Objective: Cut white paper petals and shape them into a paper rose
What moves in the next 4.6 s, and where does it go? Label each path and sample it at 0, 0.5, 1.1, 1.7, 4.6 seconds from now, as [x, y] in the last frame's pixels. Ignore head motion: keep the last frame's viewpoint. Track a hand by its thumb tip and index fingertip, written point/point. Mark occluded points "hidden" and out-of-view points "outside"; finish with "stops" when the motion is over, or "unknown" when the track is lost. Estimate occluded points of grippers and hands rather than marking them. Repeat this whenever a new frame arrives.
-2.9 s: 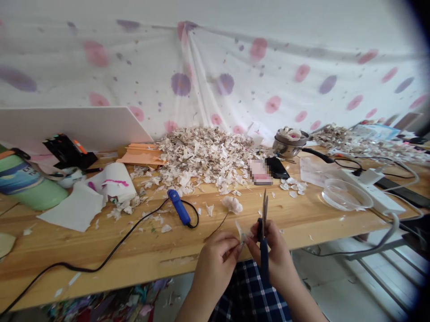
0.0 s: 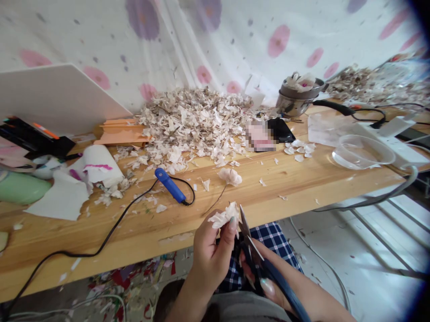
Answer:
blue-handled scissors: [250, 247] [256, 248] [257, 238] [255, 236] [278, 237]
white paper petal piece: [224, 216] [228, 214] [234, 213] [231, 210] [243, 212]
left hand: [233, 223]/[238, 223] [237, 224]/[242, 228] [246, 221]/[248, 225] [242, 220]/[246, 229] [249, 219]/[251, 232]
right hand: [259, 287]/[241, 266] [267, 297]/[251, 268] [267, 270]/[246, 259] [263, 266]/[252, 267] [286, 279]/[259, 242]

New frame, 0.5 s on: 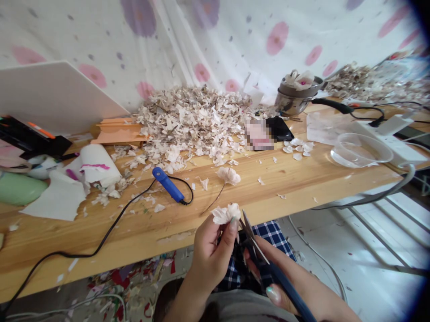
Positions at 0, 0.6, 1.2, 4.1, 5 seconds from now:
blue-handled scissors: [254, 247] [255, 237] [253, 236] [277, 236] [265, 242]
white paper petal piece: [226, 214] [233, 212] [230, 210] [241, 211] [244, 215]
left hand: [235, 224]/[240, 227] [244, 221]/[246, 224] [241, 220]/[244, 228] [247, 219]/[249, 231] [249, 226]/[252, 238]
right hand: [265, 296]/[249, 267] [266, 269]/[244, 258] [262, 265]/[251, 266] [284, 278]/[258, 241] [278, 279]/[252, 248]

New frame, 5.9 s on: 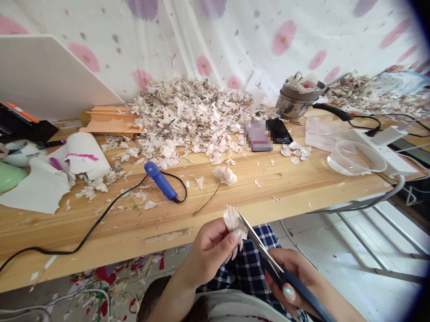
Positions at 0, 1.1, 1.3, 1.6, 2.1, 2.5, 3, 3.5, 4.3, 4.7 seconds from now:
blue-handled scissors: [263, 251] [323, 248] [295, 227] [283, 233] [316, 244] [273, 251] [256, 262] [257, 258] [260, 259] [261, 260]
white paper petal piece: [234, 220] [239, 235] [256, 274] [256, 276] [258, 247] [244, 240] [243, 235] [246, 238] [247, 242] [246, 244]
left hand: [238, 232]/[238, 245] [241, 243]/[239, 260] [260, 280]/[242, 299] [261, 282]/[244, 304] [254, 238]/[248, 254] [236, 232]/[236, 243] [239, 230]/[239, 240] [241, 234]/[242, 238] [246, 237]/[246, 243] [245, 237]/[243, 243]
right hand: [283, 294]/[273, 287] [362, 287]/[293, 262] [289, 248]/[264, 241] [257, 256]/[258, 252] [264, 233]/[268, 234] [268, 286]/[249, 261] [264, 315]/[240, 272] [268, 299]/[245, 277] [279, 302]/[251, 285] [275, 297]/[257, 292]

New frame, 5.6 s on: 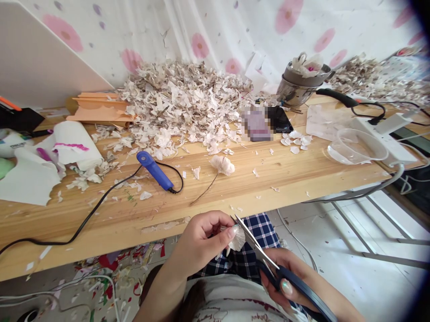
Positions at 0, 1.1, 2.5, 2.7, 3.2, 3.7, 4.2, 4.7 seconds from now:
blue-handled scissors: [262, 257] [283, 206] [253, 241] [253, 241] [254, 240] [284, 221] [284, 175] [276, 171]
white paper petal piece: [236, 238] [240, 217] [235, 219] [235, 218] [234, 217] [226, 208] [223, 204] [210, 196]
left hand: [237, 228]/[233, 236] [238, 214]/[237, 215] [234, 219]/[235, 219] [234, 217]/[234, 218] [232, 217]/[233, 216] [226, 211]/[227, 208] [223, 206]/[222, 201] [214, 202]/[211, 193]
right hand: [285, 293]/[268, 288] [262, 224]/[262, 224] [272, 279]/[254, 272] [272, 277]/[254, 271] [272, 278]/[260, 273] [274, 229]/[277, 230] [294, 186]/[297, 184] [279, 182]/[276, 176]

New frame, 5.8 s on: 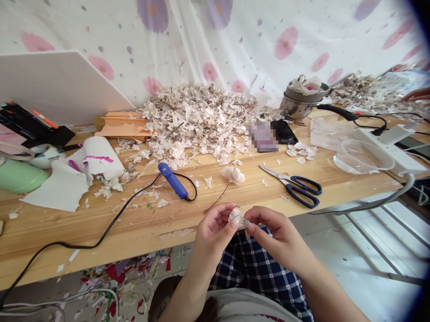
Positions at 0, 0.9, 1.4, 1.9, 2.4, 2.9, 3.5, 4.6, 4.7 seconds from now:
blue-handled scissors: [289, 182] [289, 182] [289, 182] [301, 183] [288, 202] [280, 203] [275, 206] stops
white paper petal piece: [236, 218] [241, 212] [230, 209] [228, 210] [244, 216] [241, 217] stops
left hand: [240, 218]/[236, 208] [244, 210]/[246, 216] [231, 210]/[235, 222] [231, 208]/[232, 225] [246, 214]/[246, 235] [243, 216]/[240, 237] [241, 218]/[237, 236] [245, 222]/[245, 231] [245, 221]/[245, 225]
right hand: [245, 223]/[242, 227] [253, 216]/[242, 213] [293, 195]/[292, 184] [302, 194]/[304, 193] [256, 218]/[261, 213] [254, 222]/[264, 216] [253, 227]/[261, 218] stops

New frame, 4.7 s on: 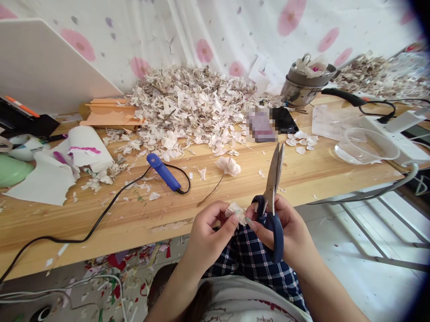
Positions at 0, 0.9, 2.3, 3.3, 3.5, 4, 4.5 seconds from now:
blue-handled scissors: [270, 202] hidden [249, 242] [253, 249] [285, 228] [295, 179] [300, 181]
white paper petal piece: [236, 213] [225, 204] [229, 204] [223, 203] [224, 203] [232, 206] [250, 230]
left hand: [238, 214]/[238, 218] [232, 209]/[230, 208] [231, 208]/[230, 214] [225, 208]/[226, 209] [226, 209]/[227, 203] [235, 211]/[235, 208] [257, 234]/[253, 239]

